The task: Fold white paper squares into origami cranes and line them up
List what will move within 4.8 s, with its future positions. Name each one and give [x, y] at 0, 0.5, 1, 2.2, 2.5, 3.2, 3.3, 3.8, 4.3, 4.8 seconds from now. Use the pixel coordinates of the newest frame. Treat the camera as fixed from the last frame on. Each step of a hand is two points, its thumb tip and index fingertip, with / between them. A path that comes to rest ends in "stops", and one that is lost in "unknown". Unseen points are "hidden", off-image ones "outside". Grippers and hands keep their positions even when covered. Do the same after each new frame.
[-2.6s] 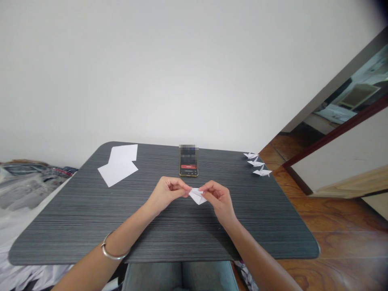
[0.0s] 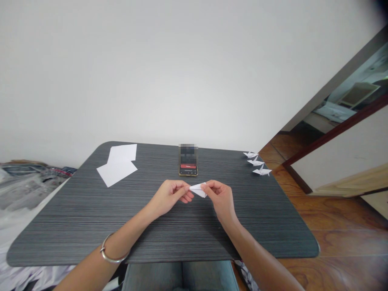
partly folded white origami paper: [199, 190] [199, 190] [198, 192] [197, 197] [198, 198] [198, 196] [198, 196] [197, 195] [198, 199] [198, 201]
left hand: [193, 188]/[193, 195] [194, 190]/[194, 196] [196, 190]/[193, 198] [198, 191]/[189, 201] [198, 191]/[188, 203] [196, 192]/[187, 207] [196, 192]/[187, 206] [195, 191]/[187, 205] [199, 193]/[190, 207] [200, 194]/[192, 202]
right hand: [201, 185]/[202, 191] [202, 185]/[202, 190] [199, 187]/[199, 192] [199, 189]/[199, 199] [203, 189]/[201, 201] [195, 202]/[198, 204] [195, 202]/[198, 205] [196, 198]/[198, 203] [198, 191]/[199, 201] [198, 190]/[201, 203]

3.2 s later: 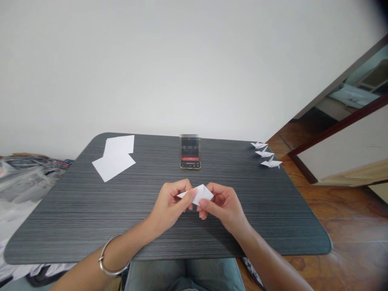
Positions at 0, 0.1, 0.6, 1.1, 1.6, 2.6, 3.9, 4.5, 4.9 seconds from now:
partly folded white origami paper: [201, 194] [201, 194] [200, 193] [201, 197] [201, 199] [205, 190] [199, 182] [194, 183] [193, 182]
left hand: [199, 190]/[189, 205] [199, 190]/[189, 205] [198, 189]/[188, 203] [202, 191]/[193, 205] [203, 192]/[195, 199] [196, 187]/[206, 181] [200, 188]/[196, 186] [195, 188]/[192, 194] [193, 186]/[188, 194]
right hand: [198, 201]/[202, 203] [198, 202]/[201, 204] [198, 197]/[201, 202] [201, 189]/[202, 199] [201, 187]/[205, 201] [209, 179]/[213, 195] [205, 182]/[207, 183] [196, 192]/[197, 190] [197, 191]/[196, 189]

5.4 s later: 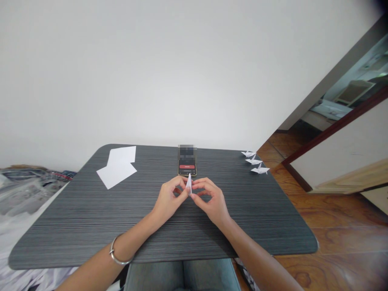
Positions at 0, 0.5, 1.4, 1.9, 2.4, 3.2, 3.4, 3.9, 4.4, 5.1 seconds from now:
partly folded white origami paper: [189, 186] [190, 184] [192, 185] [193, 186] [194, 184] [192, 193] [193, 194] [193, 194] [194, 193] [193, 199]
left hand: [190, 188]/[186, 196] [191, 185]/[185, 186] [191, 184]/[188, 181] [191, 185]/[188, 180] [195, 195]/[195, 177] [193, 190]/[192, 190] [194, 191]/[192, 191] [194, 190]/[191, 184] [194, 192]/[193, 195] [193, 192]/[191, 199]
right hand: [192, 196]/[190, 190] [195, 191]/[192, 188] [196, 190]/[194, 184] [201, 190]/[196, 181] [198, 186]/[197, 182] [198, 185]/[196, 190] [198, 185]/[196, 190] [195, 192]/[196, 192] [197, 192]/[201, 195] [195, 190]/[198, 195]

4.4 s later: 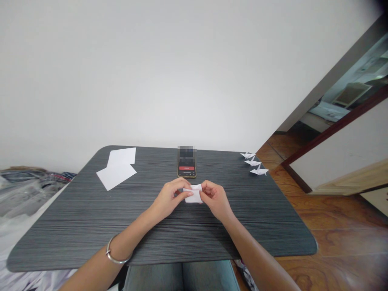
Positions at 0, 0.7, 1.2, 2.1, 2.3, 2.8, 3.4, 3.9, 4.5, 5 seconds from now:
partly folded white origami paper: [193, 194] [192, 200] [193, 189] [186, 189] [185, 190] [186, 188] [187, 191] [191, 184] stops
left hand: [193, 193]/[192, 196] [192, 193]/[190, 200] [198, 202]/[194, 174] [183, 187]/[187, 181] [183, 188]/[187, 182] [183, 186]/[189, 182] [183, 187]/[189, 186] [183, 191]/[192, 175] [191, 190]/[192, 176] [189, 187]/[192, 175]
right hand: [196, 193]/[200, 196] [194, 191]/[197, 197] [198, 188]/[200, 193] [189, 193]/[194, 198] [187, 196]/[191, 201] [190, 190]/[195, 194] [189, 193]/[185, 190] [195, 186]/[190, 184] [199, 191]/[193, 178] [200, 193]/[193, 180]

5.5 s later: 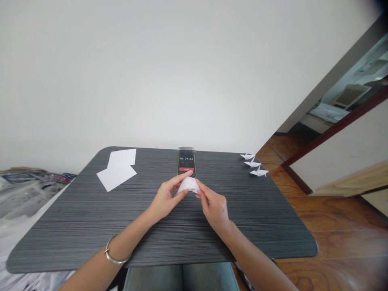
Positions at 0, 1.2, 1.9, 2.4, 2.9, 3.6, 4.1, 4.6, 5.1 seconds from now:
partly folded white origami paper: [189, 185] [190, 184] [190, 188] [189, 187] [190, 186] [186, 196] [185, 200] [187, 198] [193, 190]
left hand: [189, 191]/[192, 173] [186, 190]/[188, 174] [184, 189]/[189, 187] [183, 186]/[185, 177] [185, 188]/[187, 183] [185, 188]/[194, 183] [187, 190]/[195, 187] [188, 189]/[194, 188] [191, 190]/[193, 182]
right hand: [201, 193]/[194, 180] [200, 192]/[196, 179] [192, 197]/[188, 185] [193, 194]/[190, 183] [194, 192]/[191, 182] [193, 191]/[194, 191] [193, 193]/[191, 192] [192, 192]/[190, 191] [196, 188]/[197, 190]

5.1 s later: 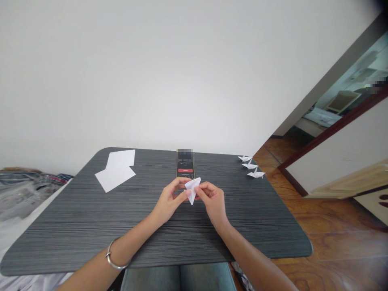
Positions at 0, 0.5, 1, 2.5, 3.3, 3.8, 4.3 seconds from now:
partly folded white origami paper: [192, 190] [186, 194] [187, 196] [188, 199] [186, 202] [187, 203] [188, 205]
left hand: [191, 191]/[192, 183] [194, 193]/[196, 191] [196, 197]/[200, 193] [197, 196]/[199, 193] [194, 199]/[199, 196] [192, 200]/[202, 197] [195, 200]/[204, 197]
right hand: [195, 189]/[196, 191] [193, 192]/[193, 194] [193, 194]/[191, 195] [194, 193]/[193, 195] [190, 202]/[186, 200] stops

